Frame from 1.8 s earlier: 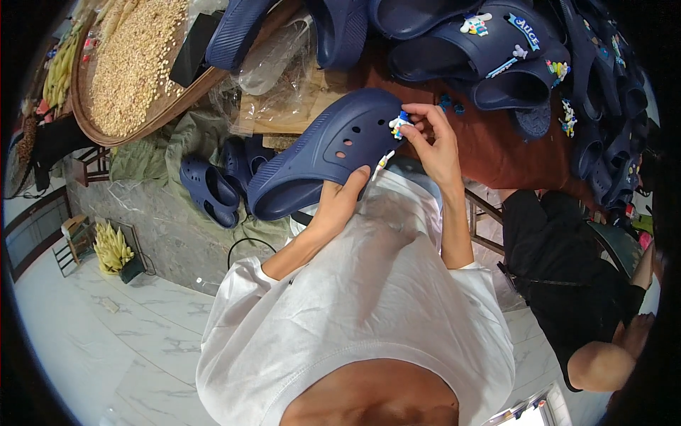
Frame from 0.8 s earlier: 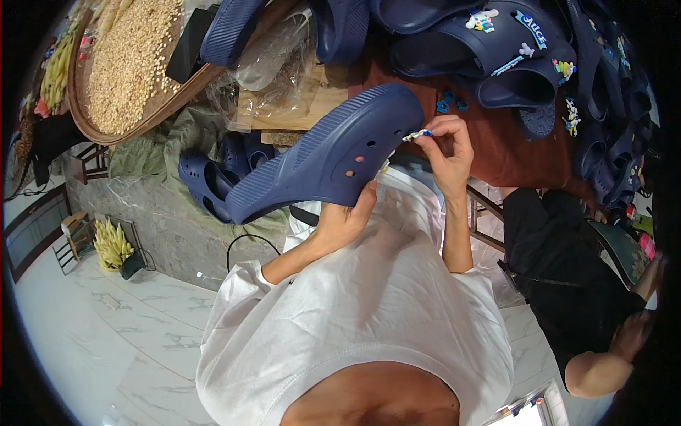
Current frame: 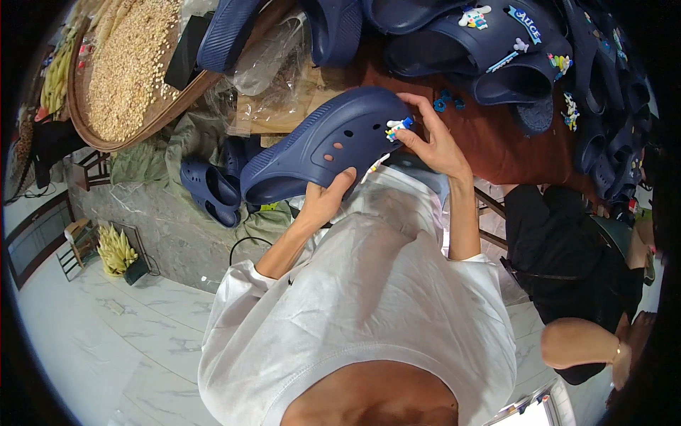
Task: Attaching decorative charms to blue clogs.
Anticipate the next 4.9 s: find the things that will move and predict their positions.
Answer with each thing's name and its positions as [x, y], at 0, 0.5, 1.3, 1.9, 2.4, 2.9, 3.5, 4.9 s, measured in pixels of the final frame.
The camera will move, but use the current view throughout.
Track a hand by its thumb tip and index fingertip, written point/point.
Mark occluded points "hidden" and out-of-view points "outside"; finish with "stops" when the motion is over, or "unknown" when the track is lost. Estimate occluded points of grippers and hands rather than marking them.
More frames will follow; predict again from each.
navy clog with bunny and flower charms: [325, 144] [334, 140] [344, 133] [337, 139] [329, 142] [325, 137] [343, 136] [363, 139]
white bunny charm with blue hat: [399, 128] [388, 107] [382, 100] [395, 103] hidden hidden [425, 115] [410, 106]
blue flower charm: [438, 105] [438, 105] [437, 105] [443, 107] [368, 117] [374, 119] [370, 115] [363, 114]
left hand: [351, 170]/[340, 144] [342, 149]/[342, 138] [333, 134]/[340, 128] [350, 140]/[350, 127] [374, 147]/[367, 123] [377, 153]/[373, 129] [368, 145]/[369, 130] [354, 141]/[364, 131]
right hand: [396, 133]/[399, 98] [402, 111]/[401, 90] [436, 113]/[441, 103] [447, 109]/[449, 102] [379, 114]/[375, 104] [382, 117]/[384, 109] [379, 123]/[378, 111] [453, 108]/[453, 101]

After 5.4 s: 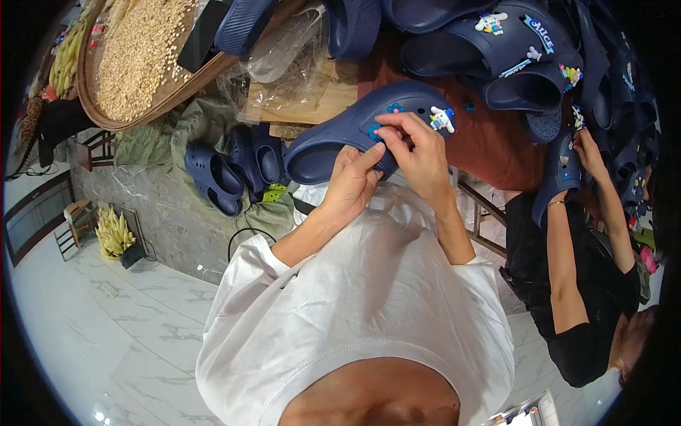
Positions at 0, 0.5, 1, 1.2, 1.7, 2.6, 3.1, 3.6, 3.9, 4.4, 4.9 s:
navy clog with bunny and flower charms: [364, 130] [366, 125] [369, 122] [372, 117] [371, 116] [370, 118] [368, 117] [364, 117] [364, 114] [375, 120] [467, 25]
white bunny charm with blue hat: [442, 119] [443, 128] [428, 115] [419, 101] [416, 90] [415, 90] [412, 89] [412, 89] [398, 82] [402, 75] outside
blue flower charm: [396, 109] [395, 110] [377, 108] [366, 101] [365, 94] [365, 97] [363, 99] [361, 101] [354, 99] [352, 101] outside
blue flower charm: [376, 132] [372, 127] [362, 120] [358, 118] [350, 112] [350, 114] [348, 119] [348, 123] [345, 120] [340, 128] [429, 20]
blue flower charm: [469, 106] [469, 106] [469, 106] [469, 106] [473, 110] [423, 114] [422, 107] hidden hidden hidden hidden
left hand: [377, 143]/[380, 134] [373, 126]/[380, 128] [360, 121]/[364, 119] [350, 115]/[359, 113] [360, 114]/[367, 103] [367, 117]/[373, 105] [368, 122]/[373, 108] [367, 126]/[370, 113] [358, 121]/[365, 110] [354, 142]/[367, 124] [429, 25]/[472, 38]
right hand: [386, 131]/[384, 122] [386, 128]/[382, 120] [423, 136]/[417, 125] [454, 129]/[453, 118] [463, 108]/[476, 103] [428, 111]/[429, 104] [420, 109]/[425, 100] [416, 107]/[427, 90] [406, 98]/[420, 84] [432, 112]/[433, 98] [416, 149]/[454, 108]

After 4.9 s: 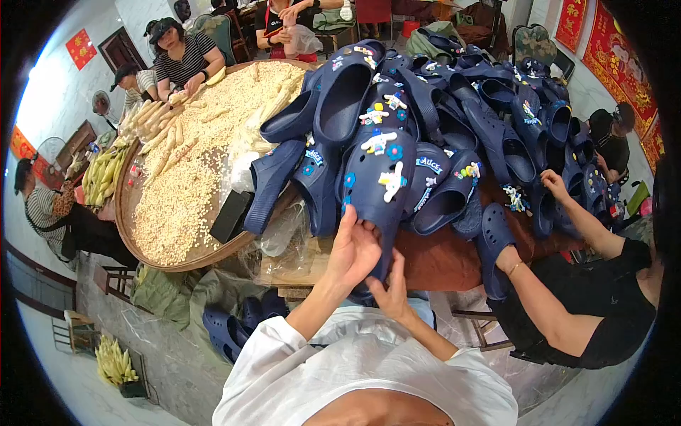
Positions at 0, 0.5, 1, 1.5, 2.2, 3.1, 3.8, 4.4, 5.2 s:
navy clog with bunny and flower charms: [378, 192] [419, 128] [427, 81] [425, 98] [330, 120] stops
white bunny charm with blue hat: [379, 142] [423, 61] hidden hidden hidden hidden hidden hidden hidden
blue flower charm: [350, 180] [404, 79] hidden hidden hidden hidden hidden hidden hidden
blue flower charm: [348, 201] [408, 90] hidden hidden hidden hidden hidden hidden hidden
green woven sack: [219, 293] [219, 293] [219, 293] [219, 293] [263, 336] [270, 346] [266, 337] [253, 335] [259, 334]
left hand: [346, 205]/[369, 202] [357, 264]/[366, 249] [322, 297]/[324, 286] [285, 328]/[284, 322] [301, 362]/[290, 357] [312, 380]/[312, 382] [325, 336]/[319, 338] [297, 345]/[299, 344] [302, 341]/[297, 339]
right hand: [370, 279]/[388, 246] [435, 162]/[428, 155] [446, 110]/[434, 113] [444, 125]/[438, 125] [331, 282]/[326, 280] [330, 310]/[326, 310] [330, 315]/[327, 315] [297, 331]/[300, 316] [311, 330]/[308, 317]

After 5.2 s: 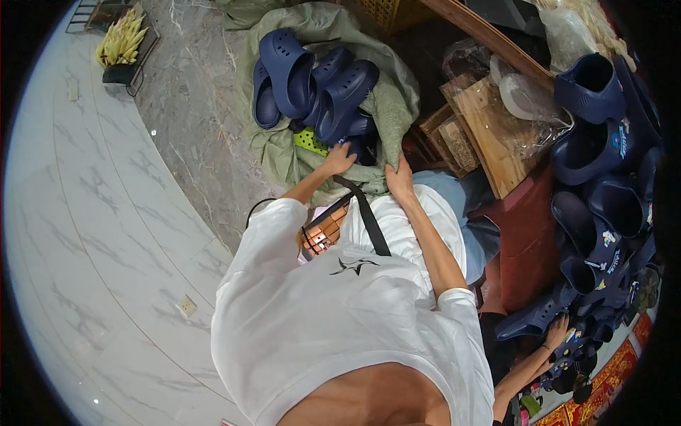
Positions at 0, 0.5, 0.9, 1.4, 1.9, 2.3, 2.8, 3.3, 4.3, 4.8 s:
green woven sack: [330, 112] [336, 112] [335, 107] [338, 103] [341, 100] [350, 67] [344, 102] [353, 84] [356, 80] [341, 185]
navy clog with Alice charm: [356, 144] [358, 150] [361, 144] [363, 141] [340, 151] [359, 176] [515, 165] stops
navy clog with Alice charm: hidden hidden hidden hidden hidden hidden hidden hidden [337, 149] [346, 128]
left hand: [354, 154]/[348, 145] [351, 141]/[343, 152] [350, 134]/[356, 151] [353, 137]/[360, 138] [330, 143]/[334, 155] [303, 187]/[324, 138] [460, 78]/[461, 65] [343, 155]/[342, 155] [327, 145]/[323, 149] [278, 130]/[304, 80]
right hand: [387, 164]/[395, 148] [384, 167]/[395, 153] [383, 168]/[394, 152] [383, 172]/[393, 153] [385, 167]/[395, 153] [372, 160]/[375, 148] [378, 157]/[387, 142] [368, 165]/[375, 143] [367, 164]/[378, 151] [438, 201]/[442, 188]

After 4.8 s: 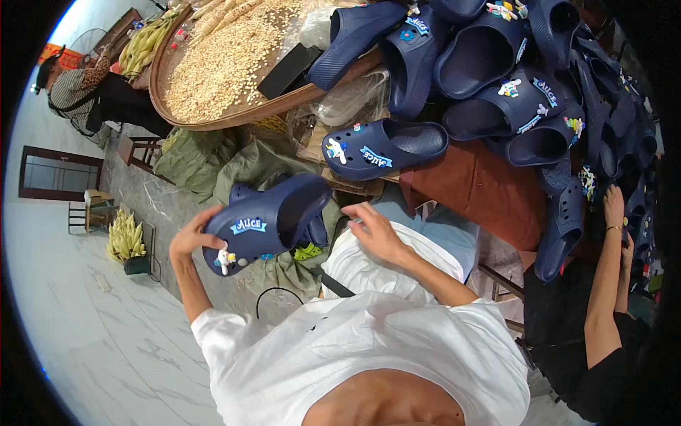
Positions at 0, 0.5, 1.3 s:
navy clog with Alice charm: [383, 148] [404, 147] [453, 177]
navy clog with Alice charm: [264, 224] [307, 164] [313, 155]
left hand: [220, 246]/[227, 212] [230, 183]/[260, 155] [254, 141]/[266, 129]
right hand: [352, 225]/[348, 214] [401, 169]/[406, 152] [464, 202]/[471, 197]

